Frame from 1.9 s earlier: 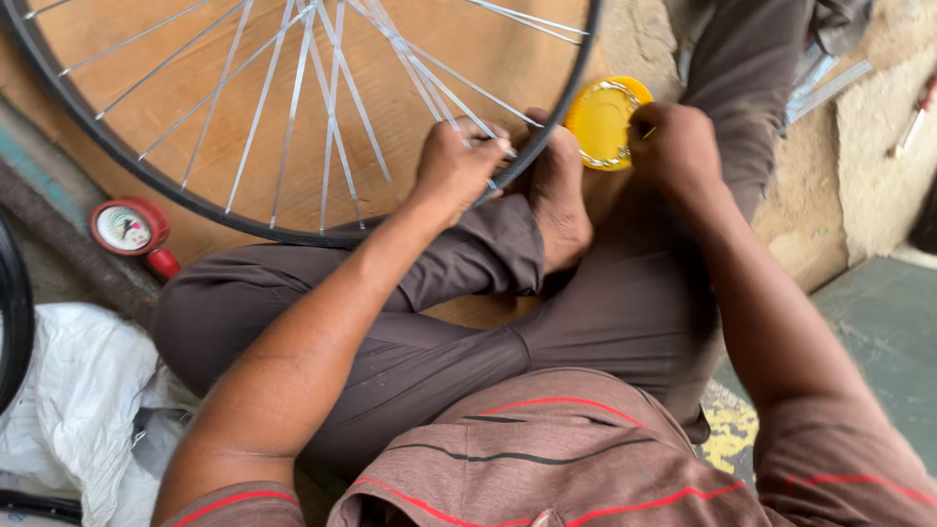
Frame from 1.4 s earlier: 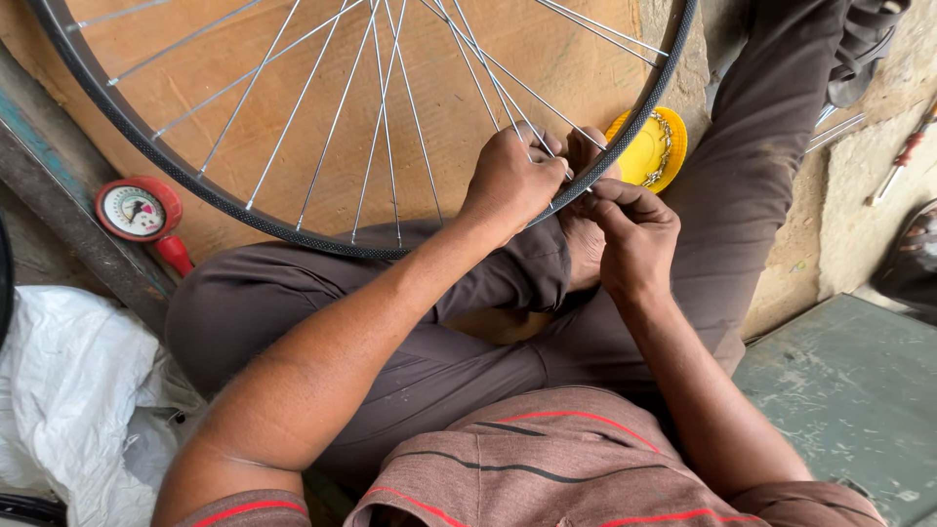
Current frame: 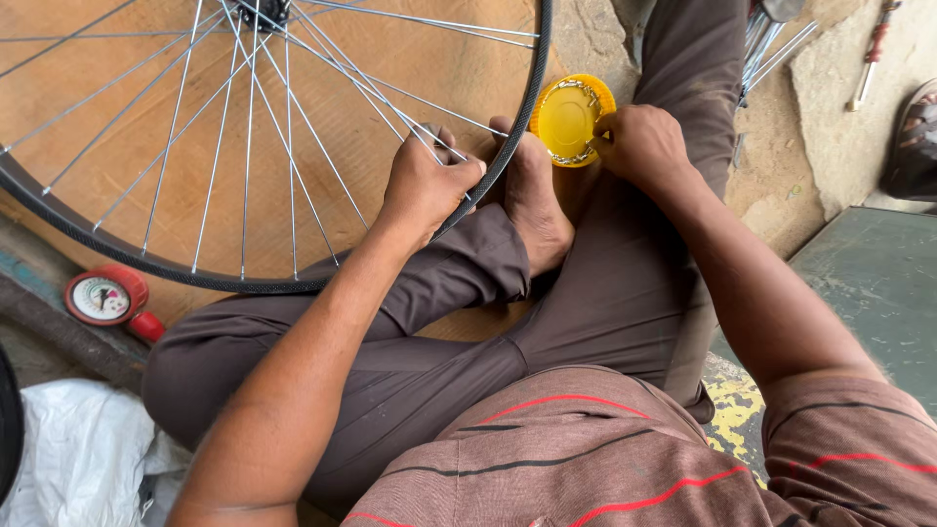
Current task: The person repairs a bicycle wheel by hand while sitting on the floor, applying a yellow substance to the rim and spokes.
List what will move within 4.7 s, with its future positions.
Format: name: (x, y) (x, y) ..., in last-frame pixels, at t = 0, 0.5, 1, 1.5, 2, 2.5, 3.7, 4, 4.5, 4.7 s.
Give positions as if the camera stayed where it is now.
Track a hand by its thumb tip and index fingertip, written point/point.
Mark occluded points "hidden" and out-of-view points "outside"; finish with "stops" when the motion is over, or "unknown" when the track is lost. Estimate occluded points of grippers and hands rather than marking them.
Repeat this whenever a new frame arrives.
black spoked bicycle wheel: (263, 51) (265, 50) (262, 58) (275, 60) (300, 58) (293, 82) (295, 34) (293, 31) (280, 22) (277, 19)
left hand: (483, 160)/(458, 143) (487, 163)/(460, 149) (487, 162)/(461, 147) (434, 190)/(413, 203) (491, 150)/(477, 149) (490, 154)/(471, 149) (480, 202)/(467, 200) (485, 185)/(467, 205) (479, 197)/(463, 204) (476, 206)/(457, 210)
right hand: (598, 135)/(598, 124) (589, 142)/(605, 138) (596, 145)/(609, 143) (597, 126)/(607, 116) (544, 206)/(531, 204) (507, 203)/(509, 196) (492, 208)/(493, 203) (490, 212)/(491, 205) (551, 154)/(544, 86) (541, 137)/(523, 69)

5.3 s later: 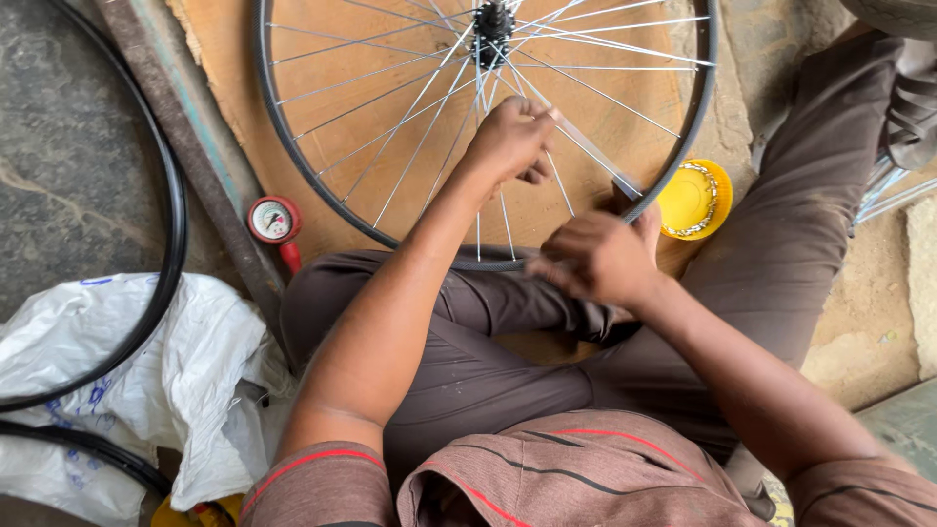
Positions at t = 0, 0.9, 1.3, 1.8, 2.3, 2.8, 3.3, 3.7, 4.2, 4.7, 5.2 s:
black spoked bicycle wheel: (489, 51) (485, 64) (486, 88) (466, 116) (455, 105) (445, 118) (444, 122) (443, 119) (445, 113) (447, 111) (449, 105)
left hand: (556, 110)/(543, 117) (540, 92)/(547, 101) (558, 111)/(565, 102) (588, 163)/(585, 165) (603, 191)/(600, 185) (596, 189)/(590, 179) stops
right hand: (538, 271)/(553, 256) (671, 44)/(659, 64) (623, 217)/(621, 203) (704, 221)/(706, 212) (686, 229)/(702, 228) (689, 232)/(701, 232) (679, 224)/(693, 224) (655, 206)/(657, 200) (607, 208)/(622, 205) stops

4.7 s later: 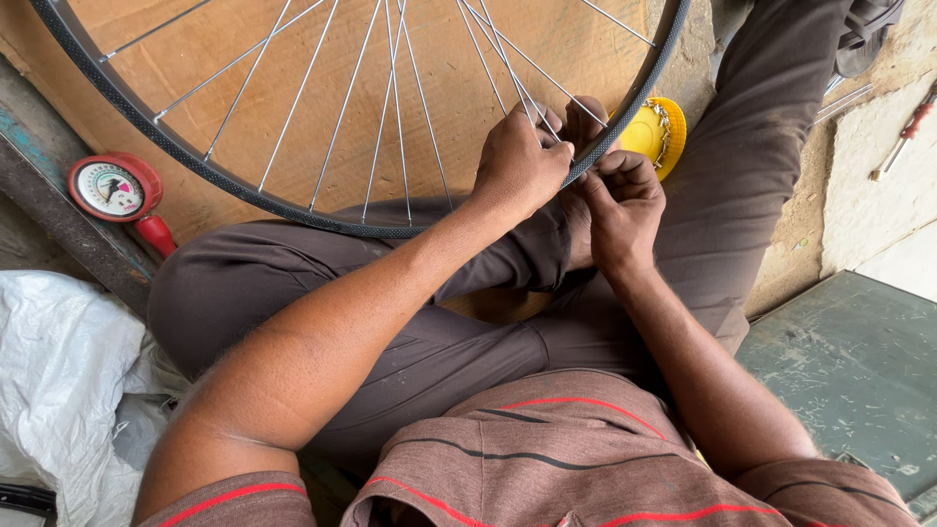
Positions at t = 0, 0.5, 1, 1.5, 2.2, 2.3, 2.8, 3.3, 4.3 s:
black spoked bicycle wheel: (366, 41) (367, 32) outside outside outside outside outside outside outside
left hand: (566, 146)/(552, 128) (566, 146)/(553, 129) (582, 139)/(552, 120) (580, 142)/(546, 130) (571, 132)/(539, 117) (571, 129)/(543, 112) (576, 127)/(544, 105) (521, 173)/(512, 174) (600, 166)/(585, 140)
right hand: (582, 171)/(598, 166) (582, 170)/(599, 165) (648, 146)/(658, 139) (645, 160)/(645, 161) (627, 157)/(627, 155) (627, 158)/(628, 156) (629, 145)/(635, 137) (632, 160)/(623, 151) (601, 191)/(623, 191)

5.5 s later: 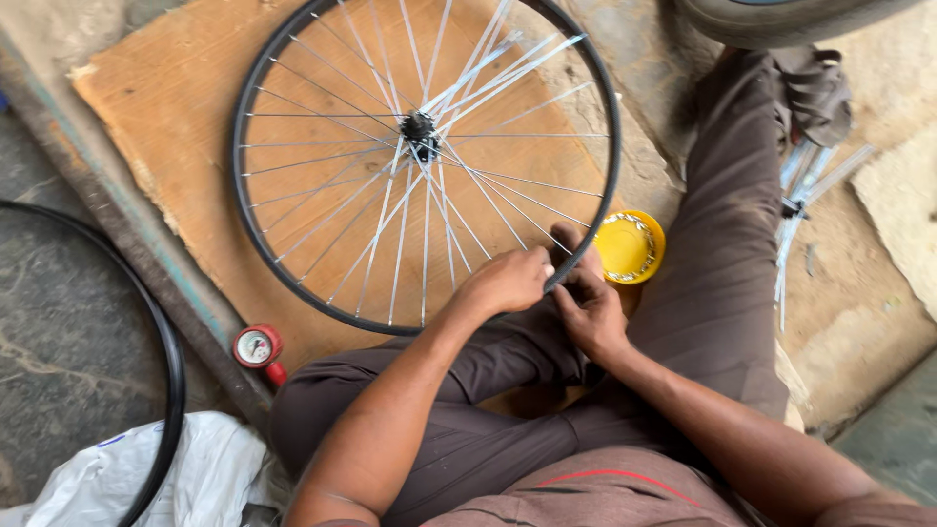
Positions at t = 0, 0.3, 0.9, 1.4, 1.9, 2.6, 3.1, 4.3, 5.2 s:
black spoked bicycle wheel: (422, 146) (420, 142) (405, 148) (400, 151) (398, 152) (392, 146) (398, 144) (386, 168) (396, 198)
left hand: (553, 269)/(542, 269) (551, 265)/(533, 277) (534, 274)/(522, 278) (519, 295)/(510, 296) (475, 206)/(467, 215) (432, 163)/(445, 167) (432, 172)/(446, 173) (508, 200)/(513, 196) (503, 208)/(504, 204)
right hand: (555, 285)/(555, 284) (552, 290)/(556, 289) (625, 224)/(619, 196) (601, 177)/(584, 156) (538, 291)/(535, 267) (446, 159)/(455, 124) (476, 102)/(473, 108) (655, 156)/(652, 158) (653, 218)/(651, 209)

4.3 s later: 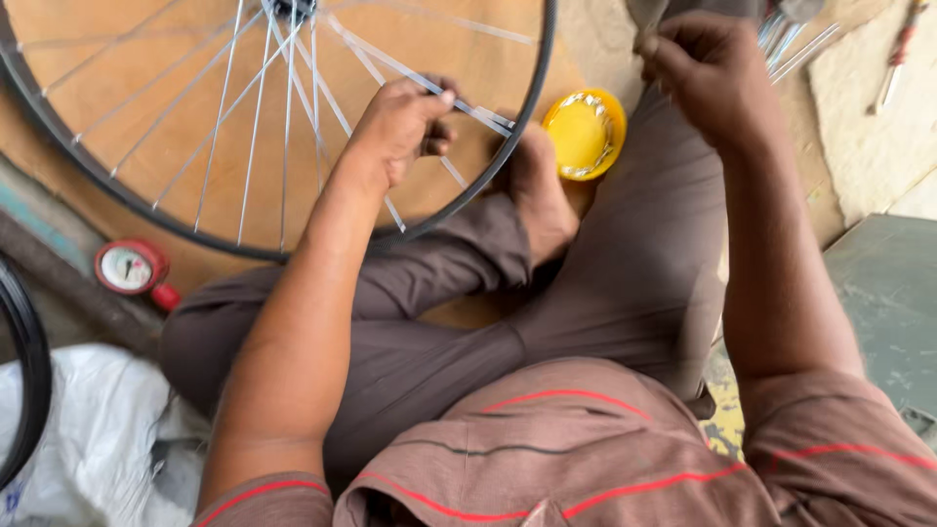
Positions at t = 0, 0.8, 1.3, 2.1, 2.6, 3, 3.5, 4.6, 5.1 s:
black spoked bicycle wheel: (286, 44) (304, 90) (316, 97) (307, 109) (304, 122) (293, 113) (293, 95) (292, 20) (303, 26)
left hand: (453, 99)/(459, 95) (448, 110)/(448, 105) (477, 143)/(480, 144) (488, 155)/(477, 141) (489, 159)/(474, 144) (482, 158)/(466, 147) (486, 161)/(467, 151) (497, 161)/(471, 152) (499, 166)/(472, 158)
right hand: (638, 48)/(632, 52) (618, 129)/(615, 118) (600, 172)/(598, 169) (620, 101)/(619, 84) (569, 136)/(568, 130) (564, 149)/(563, 147) (512, 183)/(521, 172) (583, 158)/(577, 142) (577, 158)/(582, 154)

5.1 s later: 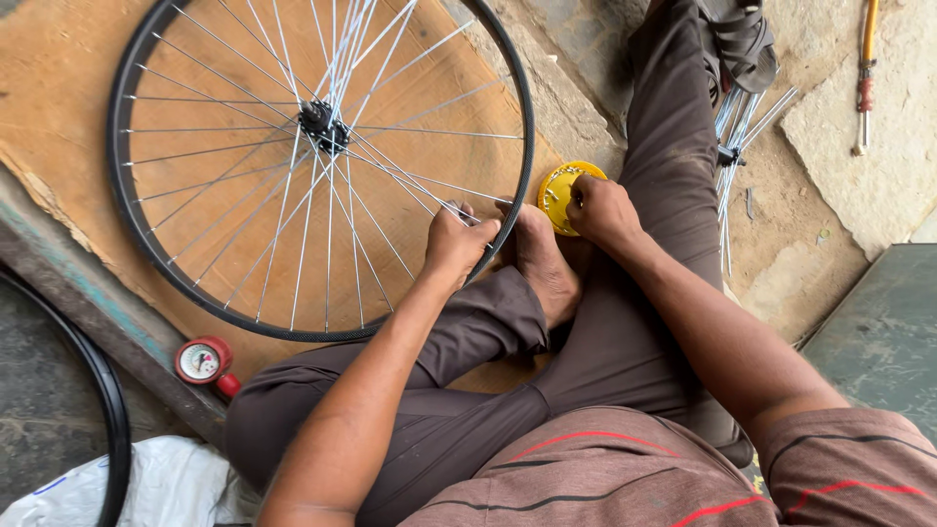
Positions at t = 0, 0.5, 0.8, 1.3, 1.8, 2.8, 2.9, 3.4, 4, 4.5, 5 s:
black spoked bicycle wheel: (322, 135) (328, 133) (330, 135) (331, 145) (339, 138) (336, 154) (333, 147) (325, 135) (328, 140) (316, 133) (292, 126)
left hand: (498, 220)/(474, 216) (500, 218)/(476, 216) (496, 219)/(473, 212) (450, 241)/(421, 242) (481, 222)/(474, 221) (478, 233)/(466, 223) (473, 236)/(461, 233) (482, 236)/(468, 247) (476, 244)/(465, 249) (464, 253)/(451, 257) (444, 261)/(432, 266)
right hand: (571, 202)/(576, 197) (561, 196)/(562, 184) (562, 197)/(564, 185) (566, 193)/(562, 182) (513, 252)/(516, 247) (497, 253)/(501, 252) (493, 256)/(494, 259) (488, 263)/(492, 263) (483, 269)/(488, 266) (555, 188)/(549, 169) (519, 142)/(496, 118)

